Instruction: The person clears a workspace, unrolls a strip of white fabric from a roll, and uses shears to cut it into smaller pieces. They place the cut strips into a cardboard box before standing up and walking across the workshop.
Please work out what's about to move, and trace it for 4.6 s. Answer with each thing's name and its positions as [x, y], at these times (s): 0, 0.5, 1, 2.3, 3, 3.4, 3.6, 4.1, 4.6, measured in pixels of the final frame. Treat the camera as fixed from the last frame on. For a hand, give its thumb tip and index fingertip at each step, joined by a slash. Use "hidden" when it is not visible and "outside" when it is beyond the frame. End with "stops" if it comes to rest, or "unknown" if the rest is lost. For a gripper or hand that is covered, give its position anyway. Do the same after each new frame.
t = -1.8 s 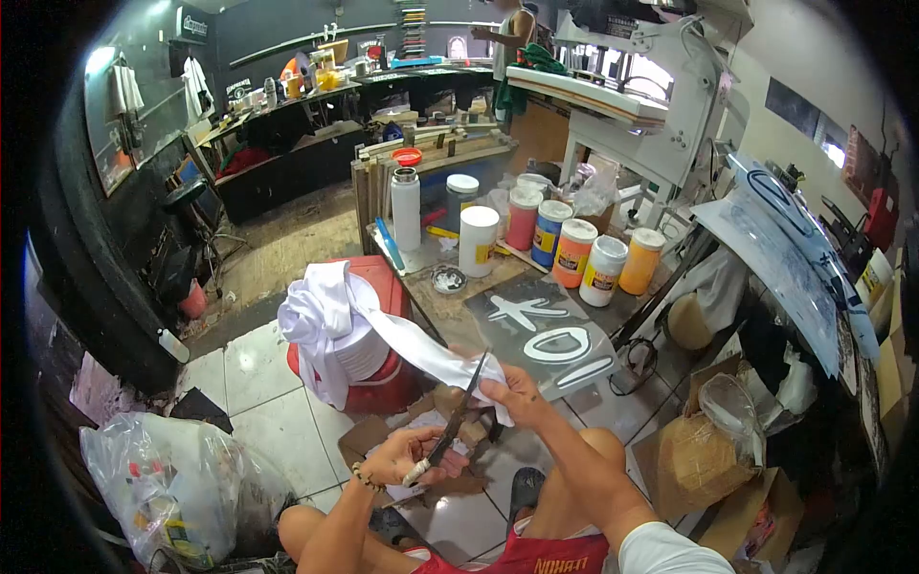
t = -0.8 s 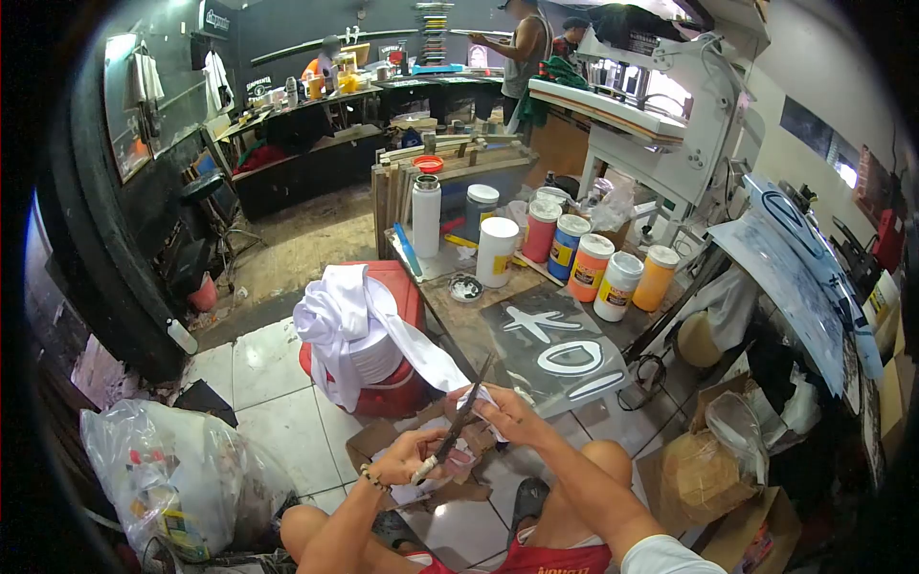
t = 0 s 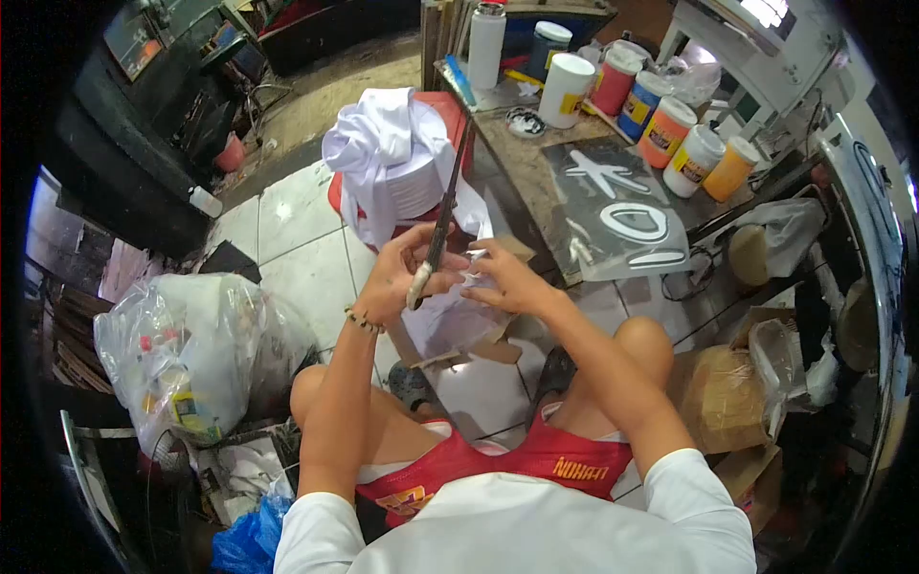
large shears with white-wrapped handle: [441, 230] [467, 261] [510, 260] [519, 275] [514, 271] [483, 243] [457, 234] [449, 252] [500, 269]
long white fabric strip: [438, 161] [448, 159] [469, 161] [482, 170] [468, 173] [458, 176] [456, 177] [451, 176] [467, 172]
left hand: [458, 279]/[453, 228] [465, 316]/[478, 266] [503, 314]/[515, 261] [502, 336]/[523, 287] [505, 333]/[521, 276] [486, 303]/[492, 244] [470, 290]/[473, 229] [453, 302]/[465, 254] [492, 320]/[506, 269]
right hand: [470, 289]/[470, 267] [551, 199]/[565, 193] [582, 245]/[589, 212] [564, 232]/[540, 202] [541, 239]/[516, 226] [517, 265]/[506, 253] [482, 281]/[481, 261] [514, 223]/[531, 216] [567, 253]/[577, 222]

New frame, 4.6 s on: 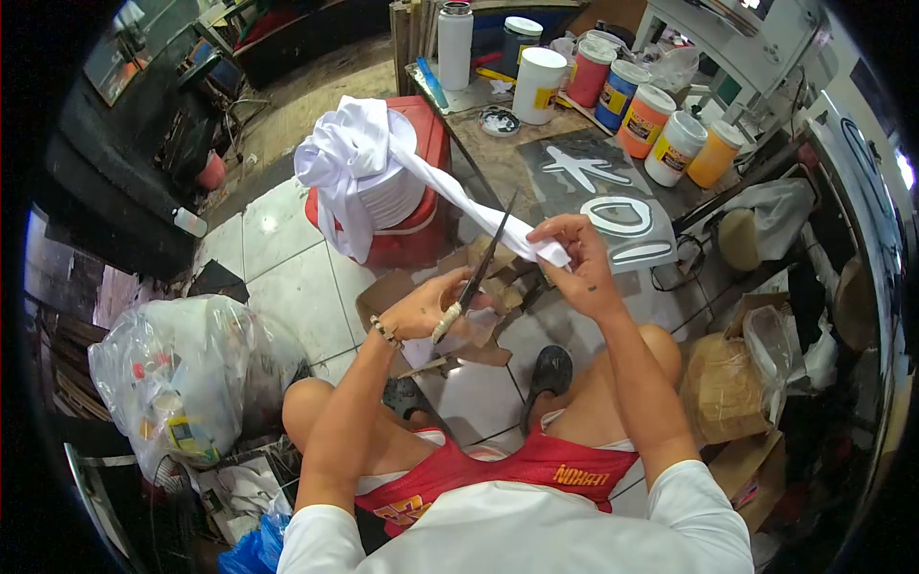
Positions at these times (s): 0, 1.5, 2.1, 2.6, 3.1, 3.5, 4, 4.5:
large shears with white-wrapped handle: [477, 276] [488, 278] [484, 276] [461, 262] [416, 256] [425, 251] [465, 287] [468, 265]
long white fabric strip: [434, 179] [444, 182] [434, 181] [412, 175] [406, 181] [417, 173] [439, 163] [429, 172]
left hand: [472, 329]/[484, 275] [472, 343]/[494, 293] [468, 342]/[489, 287] [459, 322]/[469, 269] [428, 301]/[425, 246] [443, 303]/[430, 250] [464, 341]/[469, 288] [465, 319]/[472, 264]
right hand: [543, 255]/[552, 223] [536, 232]/[507, 201] [523, 240]/[498, 224] [496, 259]/[481, 247] [441, 299]/[443, 269] [506, 221]/[529, 200] [558, 198]/[571, 175] [548, 255]/[549, 205]

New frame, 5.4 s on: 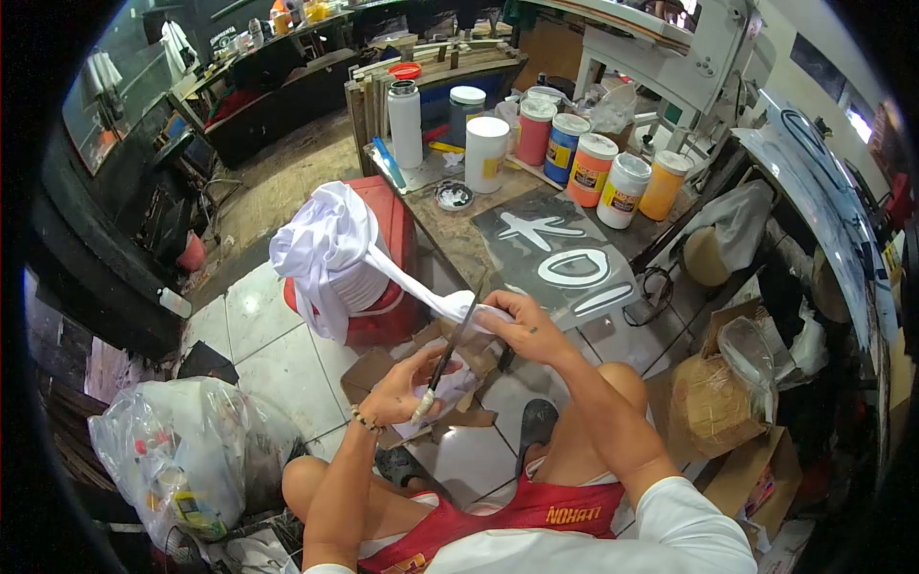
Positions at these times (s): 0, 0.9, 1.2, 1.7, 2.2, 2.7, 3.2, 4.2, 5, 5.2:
large shears with white-wrapped handle: [449, 349] [452, 349] [445, 350] [444, 348] [391, 324] [399, 347] [428, 340] [438, 343] stops
left hand: [448, 404]/[450, 347] [451, 406]/[457, 361] [451, 408]/[453, 354] [447, 399]/[446, 348] [412, 377]/[402, 328] [411, 387]/[407, 336] [435, 392]/[434, 339] [424, 401]/[433, 353] [436, 410]/[444, 346] [436, 406]/[444, 355]
right hand: [478, 313]/[480, 315] [478, 297]/[481, 299] [466, 309]/[460, 309] [458, 315]/[451, 313] [424, 366]/[426, 346] [474, 288]/[485, 273] [498, 305]/[498, 272] [471, 315]/[473, 316] [460, 323]/[436, 308] [470, 313]/[441, 294]

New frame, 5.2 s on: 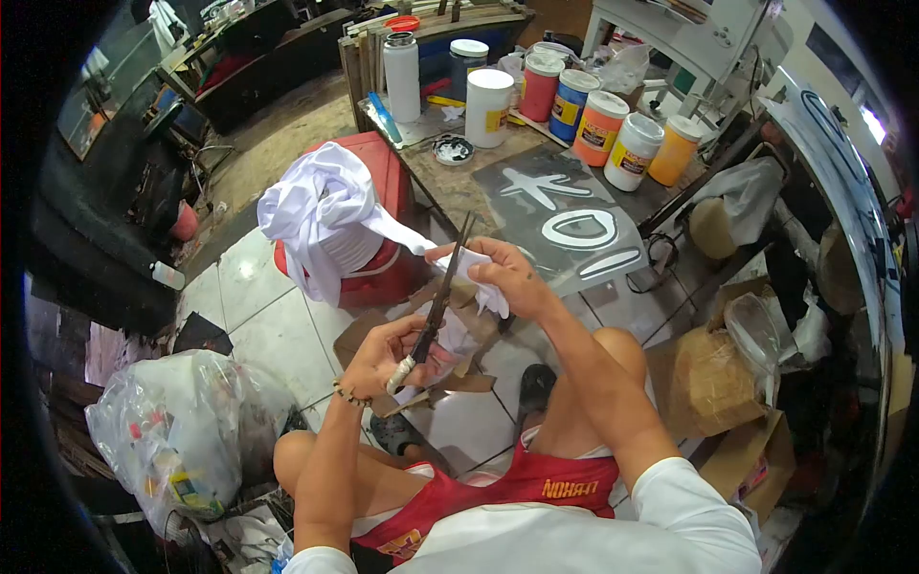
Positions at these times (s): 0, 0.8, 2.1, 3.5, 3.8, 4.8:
large shears with white-wrapped handle: [437, 310] [358, 283] [381, 337] [420, 316] stops
left hand: [432, 375]/[441, 319] [385, 329]/[370, 281] [372, 382]/[385, 334] [407, 362]/[415, 321] stops
right hand: [470, 274]/[439, 253] [415, 330]/[415, 302] [468, 261]/[459, 262] [455, 271]/[451, 278] [457, 270]/[452, 276] unknown

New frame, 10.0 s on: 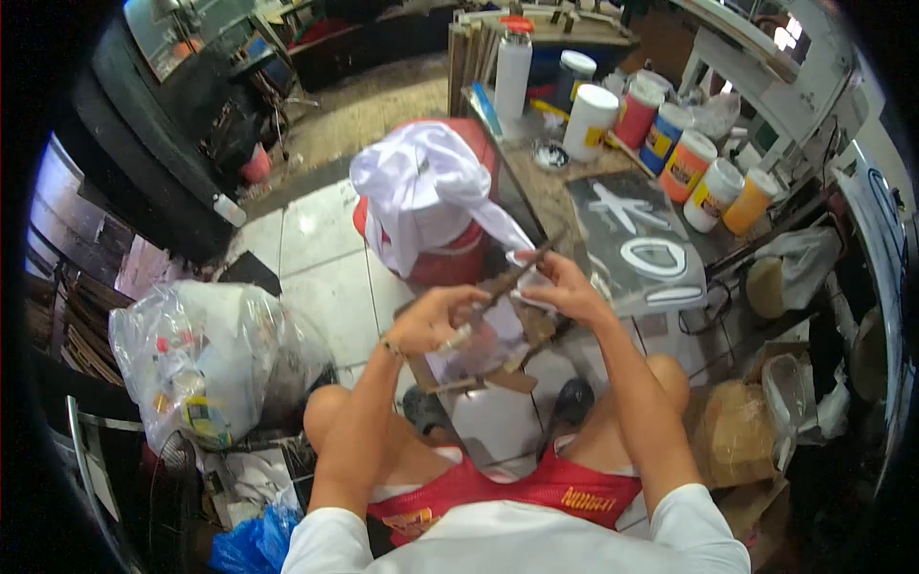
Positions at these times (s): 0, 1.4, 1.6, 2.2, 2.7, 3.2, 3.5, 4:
large shears with white-wrapped handle: [495, 297] [532, 314] [520, 305] [525, 316] [527, 316] [536, 318] stops
long white fabric strip: [482, 211] [493, 227] [491, 227] [500, 225] stops
left hand: [476, 339]/[489, 300] [515, 370]/[536, 324] [506, 363]/[526, 309] [506, 370]/[527, 318] [508, 373]/[530, 320] [514, 376]/[534, 330] stops
right hand: [524, 294]/[518, 256] [604, 292]/[619, 275] [602, 305]/[606, 269] [580, 309]/[572, 279] [565, 286]/[556, 277] [577, 289]/[557, 264] [566, 296]/[548, 276] [558, 303]/[539, 281]

